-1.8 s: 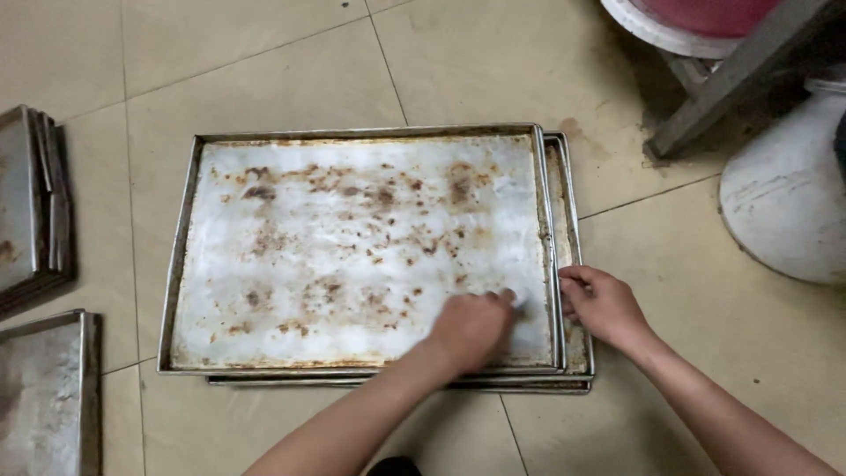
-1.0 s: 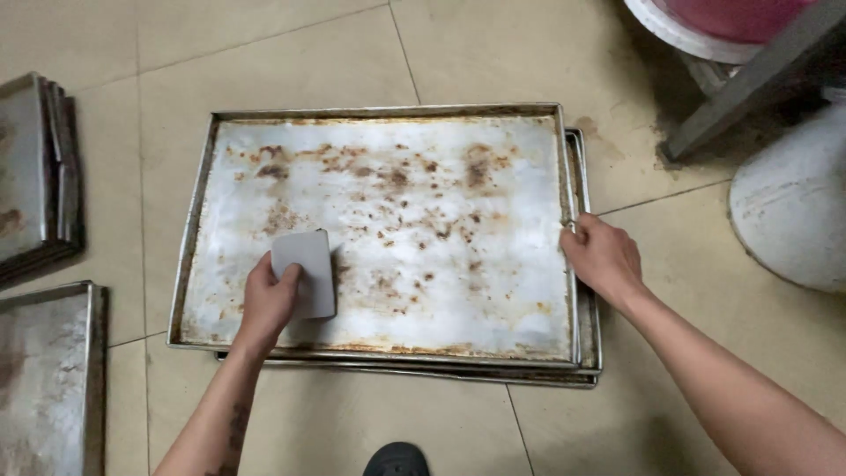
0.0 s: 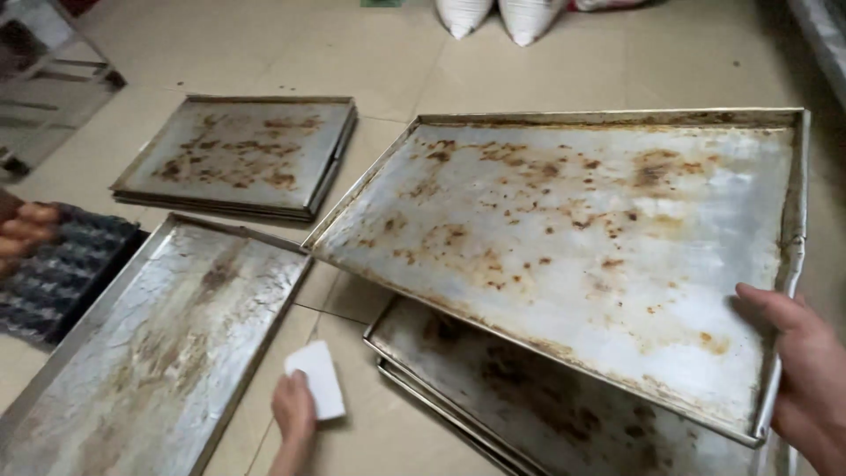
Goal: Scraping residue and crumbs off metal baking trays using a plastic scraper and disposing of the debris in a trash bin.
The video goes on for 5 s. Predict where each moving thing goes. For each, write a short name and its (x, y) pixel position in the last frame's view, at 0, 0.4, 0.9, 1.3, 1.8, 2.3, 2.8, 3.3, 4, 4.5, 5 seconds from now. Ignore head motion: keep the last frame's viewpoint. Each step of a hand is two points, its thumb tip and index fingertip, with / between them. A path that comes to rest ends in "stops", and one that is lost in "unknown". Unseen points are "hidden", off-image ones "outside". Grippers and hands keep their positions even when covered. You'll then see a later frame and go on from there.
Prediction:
white plastic scraper: (316, 379) (357, 359) (387, 369) (347, 370) (342, 326) (449, 327) (347, 316) (341, 387) (389, 373) (354, 371) (329, 356)
lightly stained metal baking tray: (568, 238) (371, 157) (262, 131) (262, 131) (262, 131) (262, 131) (262, 131) (262, 131) (262, 131) hidden hidden
metal baking tray with brown spots: (555, 403) (555, 403) (555, 403) (555, 403) (557, 347) (599, 355) (622, 320) (569, 212) (295, 100) (267, 117) (267, 117)
left hand: (297, 372)/(299, 384) (350, 363)/(332, 360) (356, 370)/(336, 368) (342, 359)/(324, 357) (326, 319)/(330, 319) (433, 318)/(438, 310) (326, 312)/(336, 311) (331, 380)/(314, 377) (362, 373)/(352, 388) (345, 366)/(320, 361) (323, 342)/(304, 355)
right hand: (743, 287)/(734, 290) (457, 156)/(449, 166) (357, 98)/(363, 105) (488, 153)/(487, 163) (786, 465)/(800, 455) outside (845, 435)/(830, 406) (736, 257)/(717, 251) (354, 118)/(354, 119) (372, 131)/(377, 134) (690, 331)/(681, 331)

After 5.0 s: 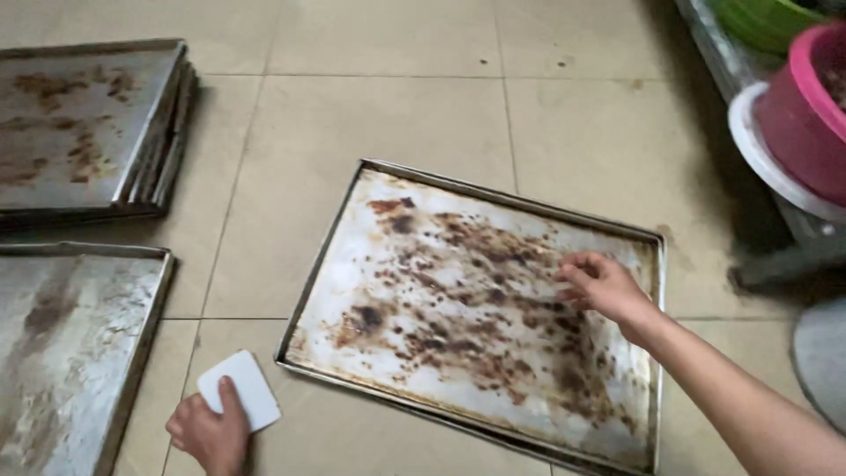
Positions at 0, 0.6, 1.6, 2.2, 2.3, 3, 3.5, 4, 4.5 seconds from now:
white plastic scraper: (241, 391) (310, 315) (230, 354) (276, 306) (307, 314) (333, 296) (573, 349) (308, 266) (485, 286)
metal baking tray with dark burnt spots: (482, 311) (476, 306) (515, 291) (461, 289) (462, 289) (460, 298) (451, 295) (460, 304) (453, 299)
left hand: (229, 382)/(212, 401) (301, 314)/(290, 299) (220, 355)/(211, 335) (288, 306)/(264, 287) (315, 316)/(288, 292) (338, 298)/(314, 270) (565, 345)/(565, 324) (314, 264)/(294, 248) (486, 295)/(483, 273)
right hand: (568, 267)/(562, 266) (641, 395)/(659, 394) (700, 338)/(682, 314) (620, 391)/(619, 402) (619, 389)/(620, 407) (620, 390)/(628, 395) (614, 391)/(623, 403) (617, 397)/(626, 410) (617, 395)/(630, 408)

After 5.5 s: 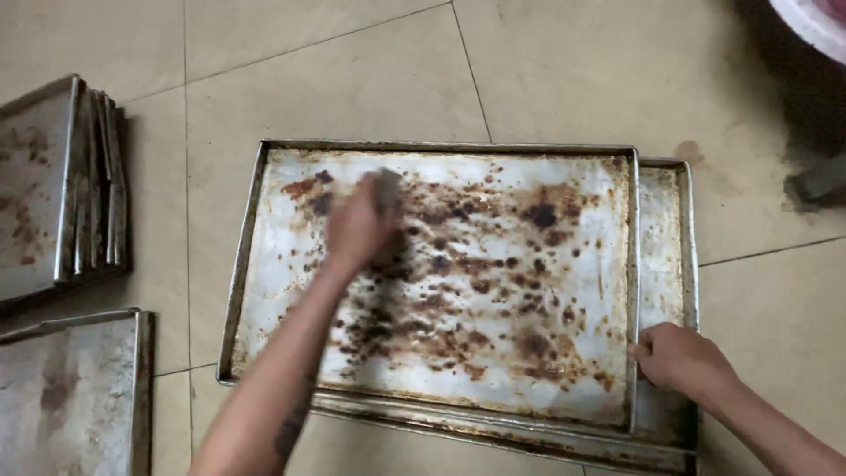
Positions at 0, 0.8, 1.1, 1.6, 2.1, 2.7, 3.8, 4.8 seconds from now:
white plastic scraper: (386, 198) (439, 190) (266, 152) (543, 187) (515, 170) (607, 344) (531, 265) (555, 350)
metal baking tray with dark burnt spots: (434, 275) (430, 280) (438, 272) (428, 276) (439, 270) (454, 272) (455, 283) (450, 274)
left hand: (389, 206)/(376, 175) (436, 198)/(439, 171) (283, 170)/(266, 157) (525, 196)/(528, 184) (520, 184)/(502, 162) (587, 342)/(608, 312) (522, 293)/(529, 254) (564, 364)/(529, 326)
right hand: (630, 352)/(648, 362) (630, 351)/(643, 359) (627, 350)/(641, 358) (621, 355)/(636, 360) (617, 351)/(628, 359) (619, 351)/(626, 360) (621, 347)/(619, 359) (623, 365)/(619, 370)

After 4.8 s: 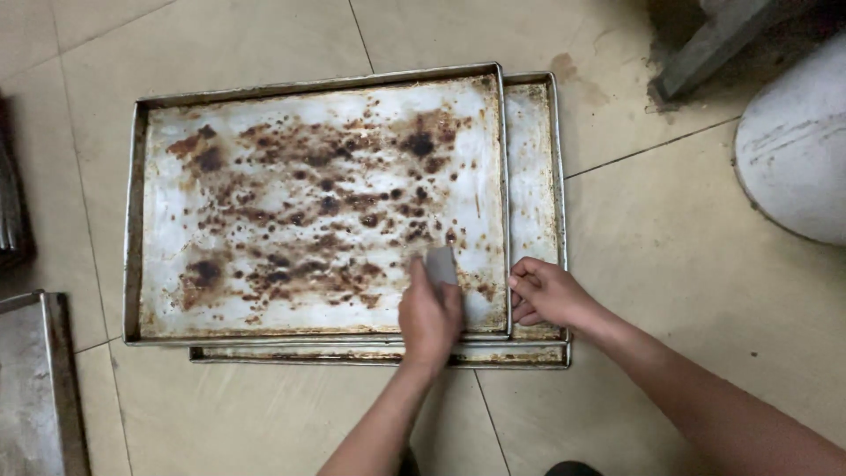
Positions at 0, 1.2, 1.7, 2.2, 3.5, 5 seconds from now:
white plastic scraper: (442, 272) (501, 248) hidden outside (108, 415) (131, 418)
metal baking tray with dark burnt spots: (317, 209) (325, 239) (359, 211) (359, 211) (240, 263) outside
left hand: (450, 284)/(418, 254) (506, 245)/(507, 220) unknown
right hand: (512, 280)/(512, 286) (542, 258)/(525, 267) (680, 225)/(645, 210) (770, 241)/(738, 228) (479, 234)/(481, 236) (9, 196)/(50, 191)

